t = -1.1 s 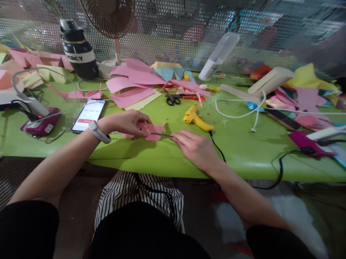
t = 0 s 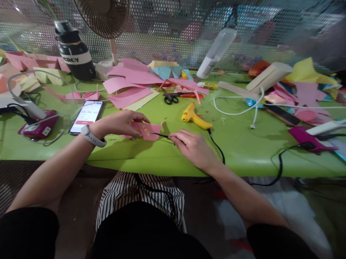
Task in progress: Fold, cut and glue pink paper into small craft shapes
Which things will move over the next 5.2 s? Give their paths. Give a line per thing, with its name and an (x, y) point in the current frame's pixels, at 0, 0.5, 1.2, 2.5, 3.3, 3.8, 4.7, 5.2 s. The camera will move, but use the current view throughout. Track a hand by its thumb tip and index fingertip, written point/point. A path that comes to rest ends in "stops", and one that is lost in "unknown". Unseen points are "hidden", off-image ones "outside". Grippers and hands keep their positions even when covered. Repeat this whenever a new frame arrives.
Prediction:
small decorated pink paper craft: (144, 131) (144, 131) (144, 131) (144, 130) (139, 114) (140, 109) (136, 110) (151, 78)
left hand: (141, 136)/(149, 125) (140, 135)/(148, 128) (141, 135)/(147, 129) (139, 134)/(146, 130) (139, 120)/(141, 116) (141, 117)/(142, 116) (137, 114)/(137, 112) (115, 76)/(116, 66)
right hand: (171, 138)/(168, 139) (170, 138)/(167, 138) (170, 138)/(167, 138) (170, 139)/(166, 139) (165, 139)/(163, 134) (143, 111)/(149, 84) (164, 83)/(164, 96) (170, 80)/(171, 81)

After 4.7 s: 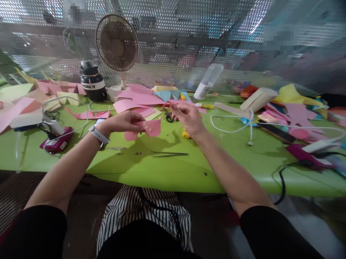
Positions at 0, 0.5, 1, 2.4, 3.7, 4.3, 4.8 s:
small decorated pink paper craft: (145, 129) (157, 104) (191, 73) (164, 86) stops
pink paper offcuts: (132, 108) (132, 108) (132, 108) (132, 108) (130, 113) (129, 112) (121, 82)
left hand: (145, 132)/(145, 130) (129, 101)/(129, 93) (135, 118)/(135, 110) (139, 132)/(142, 132) (141, 137)/(144, 139) (141, 140)/(143, 142) (141, 140)/(142, 145)
right hand: (168, 108)/(168, 116) (172, 103)/(174, 104) (204, 80)/(202, 80) (158, 93)/(161, 97) (140, 120)/(139, 112) (132, 115)/(127, 111) (129, 79)/(119, 78)

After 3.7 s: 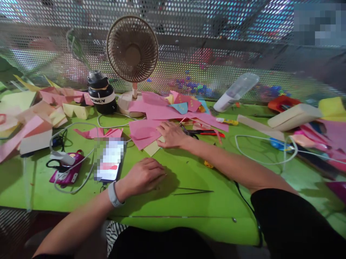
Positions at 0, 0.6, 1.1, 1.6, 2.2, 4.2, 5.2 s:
metal tweezers: (194, 191) (194, 191) (194, 191) (194, 191) (194, 191) (194, 191) (195, 162)
pink paper offcuts: (146, 132) (145, 130) (141, 103) (173, 73) (146, 103) (138, 101) (138, 101)
large pink paper sheet: (159, 110) (159, 110) (159, 110) (159, 110) (159, 110) (198, 118) (172, 210)
right hand: (157, 141)/(156, 130) (148, 134)/(141, 127) (151, 102)/(138, 99) (177, 78)/(170, 63) (146, 115)/(144, 100) (198, 122)/(188, 117) (200, 164)/(201, 165)

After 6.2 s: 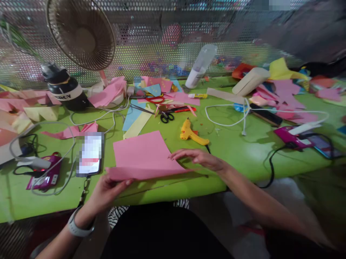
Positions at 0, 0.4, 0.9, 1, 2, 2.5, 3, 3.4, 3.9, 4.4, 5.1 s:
left hand: (131, 181)/(135, 178) (128, 161)/(117, 145) (156, 190)/(155, 163) (156, 191)/(154, 164) (156, 193)/(155, 167) (156, 193)/(155, 166) (157, 197)/(154, 166) (155, 203)/(153, 168) (134, 211)/(134, 176) (156, 212)/(153, 170) (157, 217)/(160, 173)
right hand: (189, 162)/(175, 161) (163, 152)/(164, 156) (164, 151)/(163, 141) (164, 151)/(164, 138) (165, 151)/(160, 139) (165, 151)/(160, 140) (162, 170)/(156, 152) (163, 206)/(154, 165) (179, 198)/(171, 165) (159, 200)/(150, 165) (153, 113)/(151, 111)

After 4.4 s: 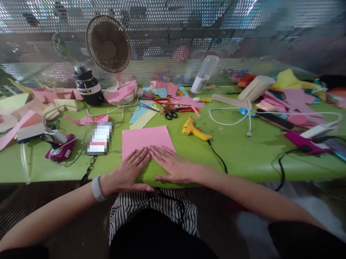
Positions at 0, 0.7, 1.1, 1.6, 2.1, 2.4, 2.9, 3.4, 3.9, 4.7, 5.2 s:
red and black utility knife: (186, 109) (186, 109) (180, 109) (194, 107) (205, 150) (204, 151) (204, 150) (201, 152) (197, 151) (196, 154) (193, 155)
left hand: (152, 190)/(153, 152) (152, 193)/(158, 153) (149, 187)/(156, 153) (155, 170)/(159, 144) (158, 165)/(158, 143) (157, 165)/(156, 143) (157, 165)/(156, 143) (157, 165)/(156, 143) (156, 165)/(158, 146) unknown
right hand: (155, 180)/(151, 151) (158, 106)/(157, 106) (186, 111)/(183, 108) (192, 113)/(197, 110) (202, 150)/(212, 154) (200, 151)/(210, 156) (200, 151)/(212, 156) (196, 152)/(206, 155) (193, 155)/(192, 150) (195, 157)/(191, 150) (194, 159)/(188, 152)

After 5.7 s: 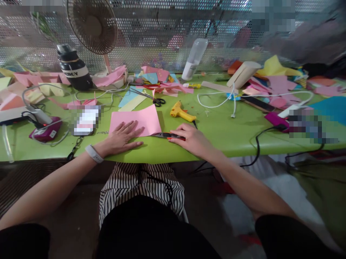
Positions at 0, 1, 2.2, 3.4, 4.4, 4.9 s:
large pink paper sheet: hidden (136, 125) (139, 123) (138, 124) (137, 124) (139, 118)
red and black utility knife: (171, 136) (158, 138) (155, 135) (139, 139) (202, 112) (202, 112)
right hand: (170, 139)/(168, 134) (160, 142)/(158, 136) (155, 139)/(155, 135) (138, 145)/(138, 140) (156, 138)/(149, 122) (153, 130)/(151, 131)

